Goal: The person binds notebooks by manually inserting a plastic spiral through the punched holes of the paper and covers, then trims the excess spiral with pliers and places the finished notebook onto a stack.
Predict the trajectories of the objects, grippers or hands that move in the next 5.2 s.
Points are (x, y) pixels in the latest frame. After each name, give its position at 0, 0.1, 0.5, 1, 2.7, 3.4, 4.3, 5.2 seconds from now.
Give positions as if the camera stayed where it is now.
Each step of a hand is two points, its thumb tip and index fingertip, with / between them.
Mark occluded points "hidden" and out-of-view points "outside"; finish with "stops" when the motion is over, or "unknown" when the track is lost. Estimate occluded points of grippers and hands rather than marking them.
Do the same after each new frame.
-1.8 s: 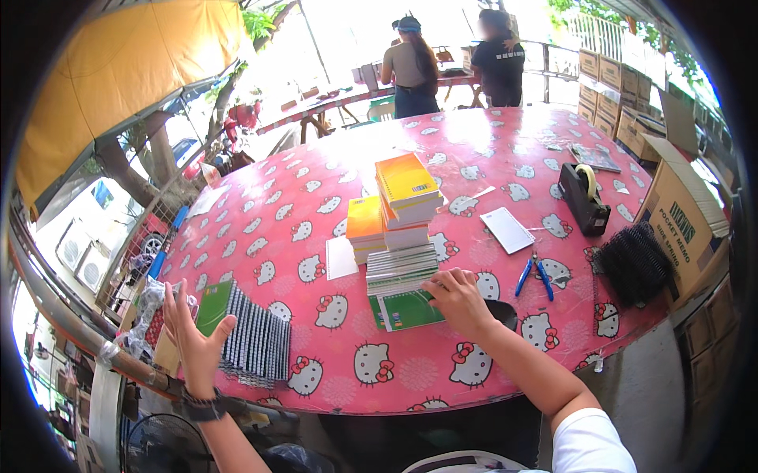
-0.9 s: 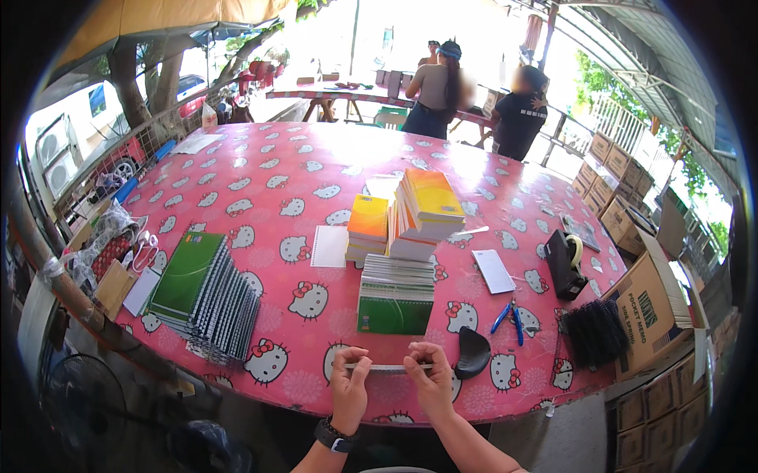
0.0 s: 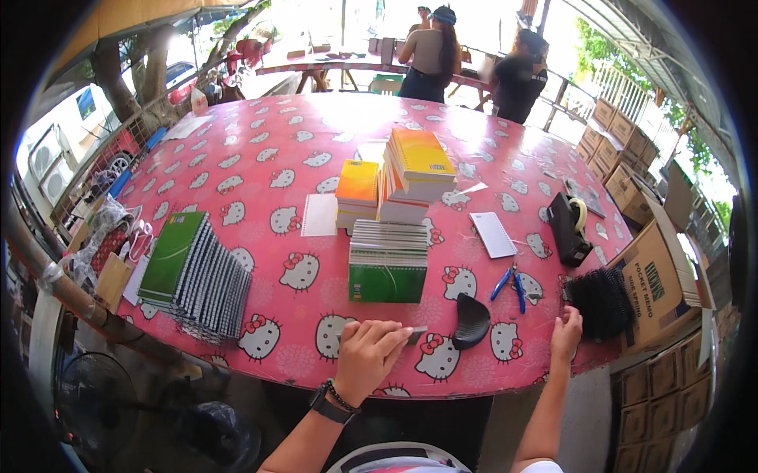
green pocket notebook: (386, 333) (390, 339) (391, 338) (389, 339) (378, 345) (381, 349) (386, 357) (410, 345)
curved black rubber pad: (470, 320) (470, 320) (470, 320) (470, 320) (437, 337) (419, 342) (406, 347) (483, 326)
black plastic spiral coil: (566, 302) (575, 298) (539, 294) (466, 338) (451, 373) (442, 374) (413, 366) (413, 335)
left hand: (401, 345)/(408, 337) (407, 345)/(413, 335) (413, 343)/(414, 332) (406, 345)/(407, 337) (401, 361)/(394, 351) (402, 363)/(397, 321) (386, 359)/(364, 336) (383, 338)/(380, 333)
right hand: (557, 324)/(566, 311) (568, 317)/(576, 300) (543, 300)/(541, 283) (453, 341)/(451, 329) (453, 352)/(431, 341) (430, 351)/(412, 341) (412, 346)/(399, 336) (491, 330)/(502, 302)

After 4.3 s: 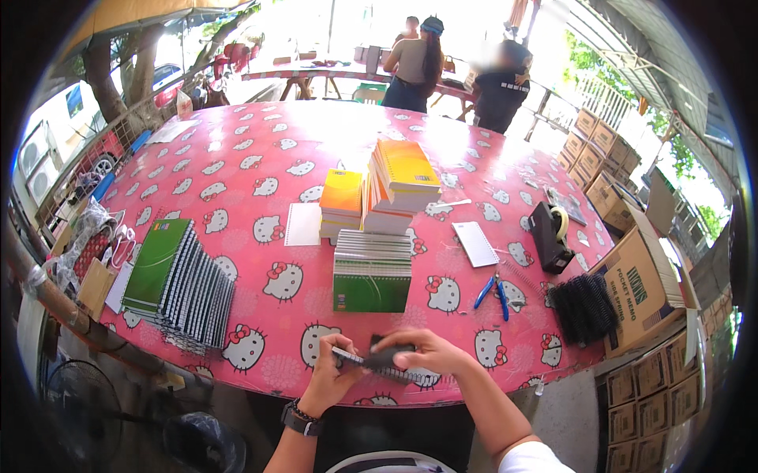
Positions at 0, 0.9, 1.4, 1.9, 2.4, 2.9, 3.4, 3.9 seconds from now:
green pocket notebook: (370, 365) (393, 353) (370, 366) (358, 372) (307, 380) (159, 254) (156, 266) (146, 261)
curved black rubber pad: (388, 355) (470, 329) stops
black plastic spiral coil: (397, 374) (396, 343) (388, 362) (364, 370) (290, 365) (134, 260) (133, 257) hidden
left hand: (370, 368)/(347, 345) (366, 347)/(363, 341) (373, 367)/(360, 359) (359, 372)/(347, 368) (294, 367)/(275, 340) (133, 271)/(125, 264) (121, 277)/(129, 256) (148, 418)/(128, 397)
right hand: (395, 354)/(382, 345) (471, 336)/(482, 309) (367, 372)/(376, 353) (353, 378)/(368, 359) (300, 358)/(294, 322) (197, 209)/(203, 195) (180, 220)/(183, 217) (390, 279)/(390, 264)

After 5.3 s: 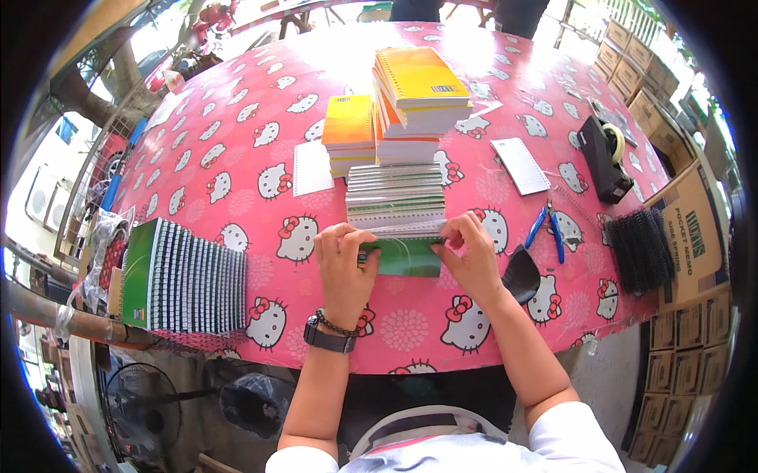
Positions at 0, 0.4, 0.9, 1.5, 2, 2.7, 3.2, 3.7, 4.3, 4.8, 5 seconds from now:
green pocket notebook: (399, 257) (400, 255) (405, 253) (402, 249) (395, 244) (367, 239) (387, 304) (393, 321) (409, 320) stops
left hand: (374, 253)/(368, 236) (373, 253)/(366, 239) (376, 257)/(364, 231) (374, 254)/(364, 230) (367, 252)/(349, 223) (336, 246)/(328, 233) (370, 305)/(349, 289) (381, 325)/(361, 295) (412, 327)/(426, 313) (417, 325)/(426, 314) (421, 323)/(425, 314)
right hand: (437, 247)/(445, 231) (438, 235)/(447, 223) (439, 230)/(442, 227) (436, 244)/(433, 230) (445, 253)/(444, 223) (445, 229)/(460, 198) (420, 297)/(429, 281) (418, 295)/(423, 283) (587, 274)/(601, 262) (602, 261)/(613, 252) (607, 258)/(611, 246)

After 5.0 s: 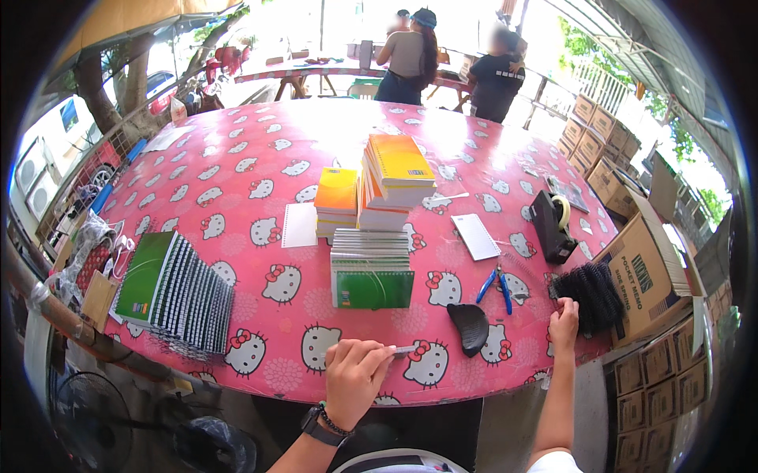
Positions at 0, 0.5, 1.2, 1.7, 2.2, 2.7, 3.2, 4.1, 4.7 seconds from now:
green pocket notebook: (375, 352) (373, 350) (383, 346) (381, 345) (381, 350) (368, 354) (365, 353) (373, 363) (381, 369)
curved black rubber pad: (469, 326) (469, 326) (469, 326) (469, 326) (469, 326) (463, 331) (456, 332) (415, 358) (403, 350)
black plastic spiral coil: (557, 296) (557, 291) (456, 345) (439, 353) (445, 355) (438, 378) (435, 376) (422, 385) (421, 379)
left hand: (388, 358)/(392, 349) (390, 357)/(389, 347) (394, 349)/(393, 342) (395, 350)/(392, 341) (402, 355)/(400, 343) (403, 371)/(403, 359) (390, 371)/(382, 358) (391, 374)/(379, 333) (384, 374)/(357, 355)
right hand: (557, 311)/(561, 300) (551, 301)/(554, 296) (444, 350)/(436, 334) (423, 352)/(418, 343) (421, 354)/(413, 318) (461, 362)/(452, 318) (450, 360)/(438, 326) (411, 367)/(402, 356) (406, 361)/(390, 347)

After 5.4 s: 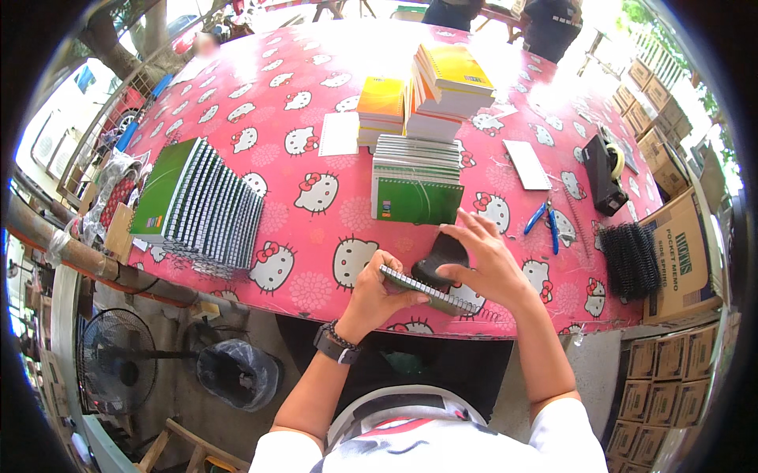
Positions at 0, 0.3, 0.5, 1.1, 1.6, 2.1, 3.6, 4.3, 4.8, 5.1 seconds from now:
green pocket notebook: (426, 293) (443, 284) (436, 286) (421, 292) (141, 234) (184, 164) (165, 181) stops
green pocket notebook: (418, 201) (418, 201) (418, 201) (418, 201) (418, 201) (418, 201) (391, 286) (399, 283) (400, 285) (391, 285)
curved black rubber pad: (442, 260) (447, 242) (447, 242) (447, 242) (436, 262) (447, 257) stops
black plastic spiral coil: (431, 289) (455, 271) (453, 273) (427, 274) (169, 238) (205, 161) (183, 182) stops
black plastic spiral coil: (577, 225) (577, 225) (577, 225) (577, 225) (577, 225) (577, 225) (578, 213) (495, 285) (478, 290) (472, 297)
left hand: (422, 297)/(398, 272) (436, 278)/(424, 263) (423, 273)/(417, 264) (419, 280)/(412, 268) (106, 193)/(123, 181) (201, 184)/(173, 150) (398, 291)/(409, 282) (411, 285)/(418, 273) (415, 290)/(417, 278) (437, 300)/(437, 283)
right hand: (437, 271)/(445, 233) (436, 278)/(442, 250) (432, 283)/(440, 254) (427, 279)/(432, 264) (422, 256)/(429, 210) (474, 225)/(471, 204) (569, 227)/(567, 224) (478, 287)/(472, 268) (466, 294)/(460, 280) (461, 295)/(456, 264)

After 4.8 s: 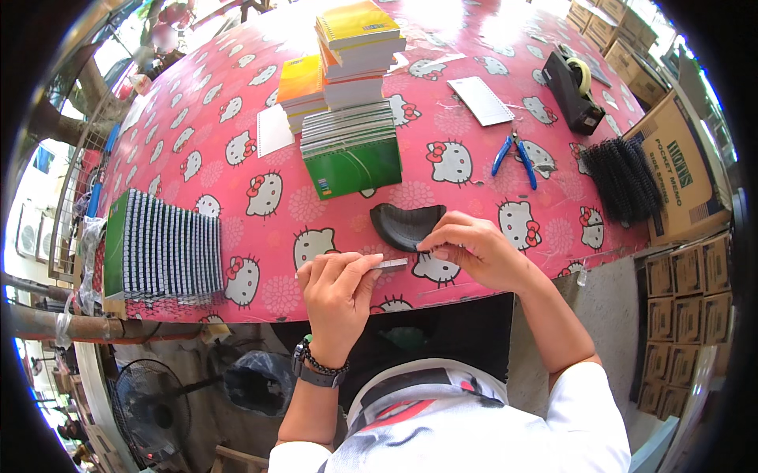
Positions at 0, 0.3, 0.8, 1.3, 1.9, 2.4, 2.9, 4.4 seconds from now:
green pocket notebook: (365, 267) (354, 269) (362, 281) (364, 277) (349, 277) (350, 267) (355, 275) (390, 281)
curved black rubber pad: (406, 225) (406, 225) (427, 220) (431, 209) (414, 285) (392, 266) (373, 274) (442, 211)
black plastic spiral coil: (448, 253) (442, 263) (467, 301) (474, 306) (445, 309) (432, 292) (402, 297) (471, 277)
left hand: (377, 270)/(375, 258) (403, 275)/(397, 258) (403, 288)/(399, 272) (409, 287)/(399, 274) (379, 292)/(367, 283) (362, 273)/(320, 242) (363, 279)/(332, 259) (363, 272)/(361, 262)
right hand: (436, 261)/(423, 248) (428, 264)/(415, 231) (440, 206)/(446, 180) (422, 236)/(440, 196) (429, 282)/(406, 266) (400, 273)/(388, 258) (386, 273)/(366, 254) (388, 278)/(367, 237)

